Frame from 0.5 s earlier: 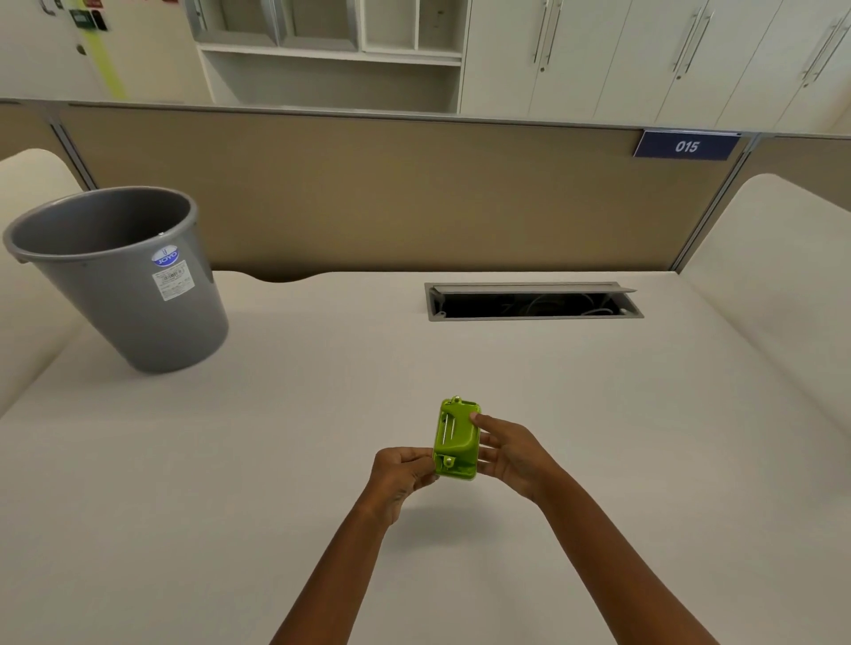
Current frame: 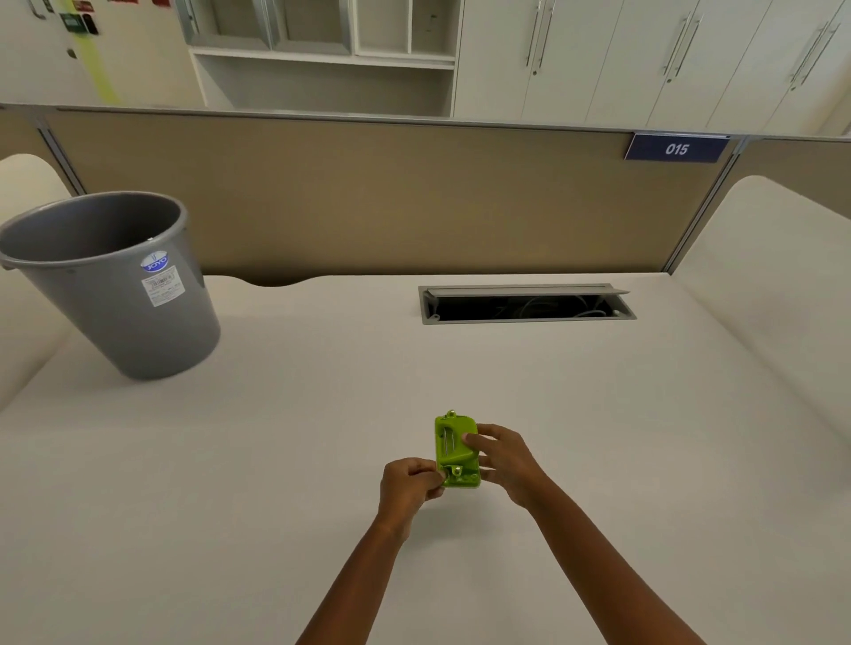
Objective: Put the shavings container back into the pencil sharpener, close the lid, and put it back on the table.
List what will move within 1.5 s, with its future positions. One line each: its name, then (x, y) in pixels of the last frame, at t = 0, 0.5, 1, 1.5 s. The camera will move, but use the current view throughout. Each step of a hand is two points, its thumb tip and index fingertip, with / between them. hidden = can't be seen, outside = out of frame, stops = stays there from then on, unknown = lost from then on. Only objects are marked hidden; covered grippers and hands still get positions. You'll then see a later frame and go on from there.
green pencil sharpener: (457, 450) (515, 452) (529, 458) (526, 459)
left hand: (438, 479)/(443, 471) (424, 470)/(419, 450) (402, 482)/(389, 447) (405, 470)/(380, 447)
right hand: (462, 438)/(459, 435) (521, 442)/(535, 449) (538, 451)/(555, 458) (530, 435)/(541, 421)

